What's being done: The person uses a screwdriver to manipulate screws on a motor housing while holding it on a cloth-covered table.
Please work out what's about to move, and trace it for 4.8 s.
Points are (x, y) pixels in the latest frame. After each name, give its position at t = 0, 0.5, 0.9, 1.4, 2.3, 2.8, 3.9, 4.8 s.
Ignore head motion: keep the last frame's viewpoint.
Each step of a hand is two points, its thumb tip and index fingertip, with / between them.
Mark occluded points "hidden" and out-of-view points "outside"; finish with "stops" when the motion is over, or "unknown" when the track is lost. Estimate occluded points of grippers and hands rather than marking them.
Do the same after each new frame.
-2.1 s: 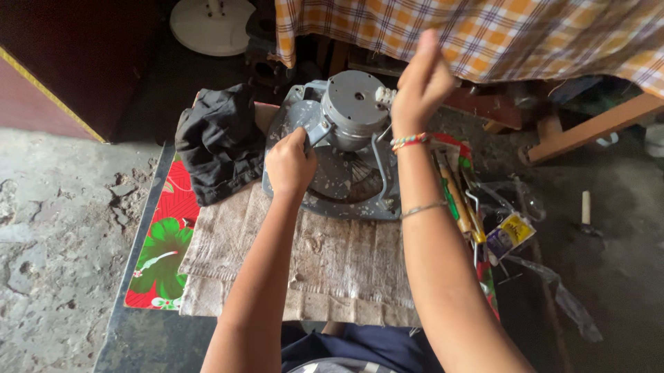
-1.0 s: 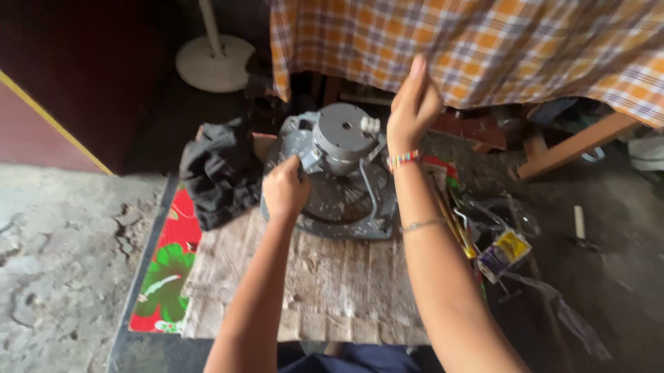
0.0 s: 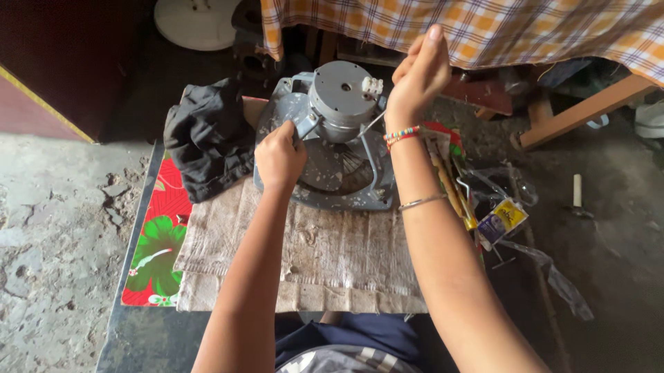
metal-shaft screwdriver: (380, 117) (386, 111) (384, 114) (377, 116) (385, 133) (396, 113) (377, 118) (370, 126)
right hand: (444, 32)/(419, 58) (447, 27)/(420, 54) (444, 33)/(417, 59) (425, 21)/(401, 48) (445, 66)/(420, 85) (484, 32)/(447, 56) (420, 32)/(406, 55) (401, 34)/(384, 50)

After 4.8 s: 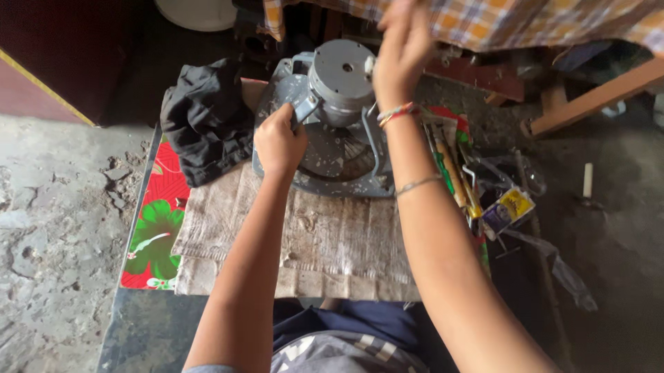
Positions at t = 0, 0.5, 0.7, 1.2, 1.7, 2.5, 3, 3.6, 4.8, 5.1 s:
metal-shaft screwdriver: (372, 108) (378, 102) (381, 101) (388, 97) (380, 101) (392, 105) (381, 100) (379, 105) hidden hidden
right hand: (406, 8)/(388, 26) (440, 5)/(414, 26) (386, 40)/(376, 46) (458, 14)/(428, 34) outside/(406, 24) (463, 24)/(433, 39) (439, 13)/(413, 33) (438, 30)/(413, 47) (402, 14)/(386, 41) (326, 48)/(336, 63)

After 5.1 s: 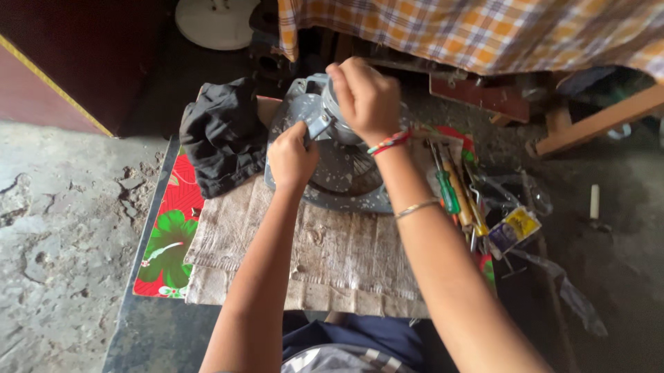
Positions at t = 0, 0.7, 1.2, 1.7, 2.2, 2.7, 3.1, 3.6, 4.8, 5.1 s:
right hand: (338, 70)/(347, 84) (442, 30)/(414, 53) (430, 26)/(407, 47) (435, 24)/(409, 46) (433, 30)/(408, 46) (411, 35)/(392, 49) (432, 31)/(406, 48) (434, 34)/(408, 49) (416, 28)/(399, 46) (433, 31)/(415, 49)

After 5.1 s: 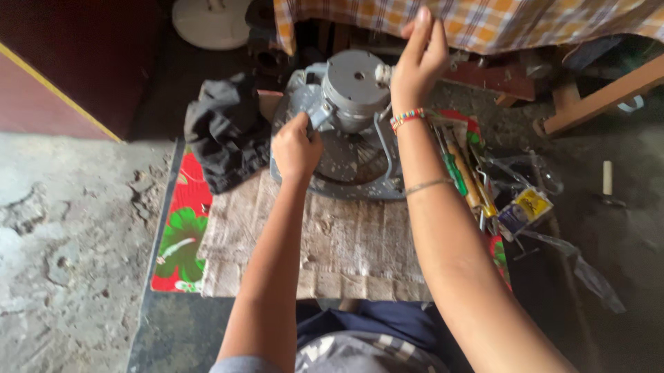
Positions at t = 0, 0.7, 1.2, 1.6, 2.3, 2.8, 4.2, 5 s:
metal-shaft screwdriver: (385, 110) (391, 107) (386, 111) (418, 102) hidden hidden (401, 119) (390, 113)
right hand: (427, 14)/(410, 34) (435, 19)/(414, 37) (416, 17)/(397, 41) (500, 20)/(465, 37) (426, 17)/(408, 38) (389, 32)/(378, 50) (463, 46)/(438, 53) (438, 20)/(417, 30)

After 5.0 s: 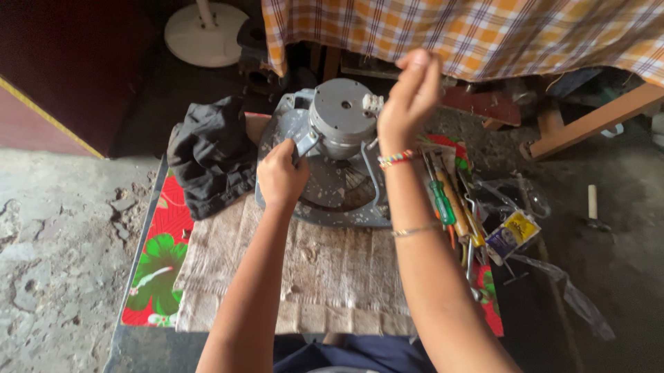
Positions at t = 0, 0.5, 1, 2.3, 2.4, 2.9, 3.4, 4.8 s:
metal-shaft screwdriver: (375, 143) (369, 143) (367, 142) (369, 141) hidden hidden hidden (382, 131)
left hand: (300, 155)/(290, 157) (303, 156)/(293, 156) (300, 157)/(301, 155) (300, 156)/(300, 150) (300, 153)/(301, 153) (301, 157)/(301, 149) (301, 154)/(300, 147) (299, 155)/(297, 142)
right hand: (421, 57)/(401, 64) (402, 53)/(387, 66) (404, 55)/(388, 64) (418, 68)/(397, 89) (391, 74)/(382, 86) (402, 72)/(408, 49) (399, 66)/(391, 86) (448, 71)/(416, 98)

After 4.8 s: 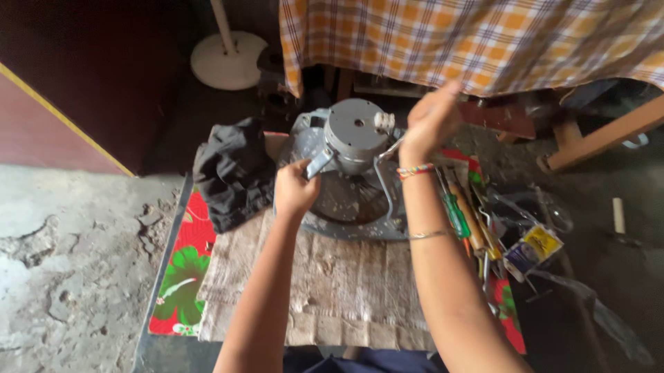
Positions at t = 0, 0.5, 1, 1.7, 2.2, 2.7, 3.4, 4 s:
metal-shaft screwdriver: (395, 146) (392, 152) (389, 152) (387, 159) (394, 154) (394, 150) (395, 138) (399, 139)
left hand: (315, 170)/(314, 158) (315, 174)/(316, 169) (314, 171)/(314, 168) (316, 173)/(313, 170) (316, 174)/(312, 169) (316, 174)/(312, 174) (315, 170)/(311, 160) (314, 178)/(313, 173)
right hand: (459, 88)/(428, 114) (441, 91)/(419, 118) (429, 81)/(409, 116) (416, 87)/(401, 124) (447, 91)/(423, 124) (443, 89)/(421, 120) (416, 80)/(413, 107) (400, 110)/(417, 121)

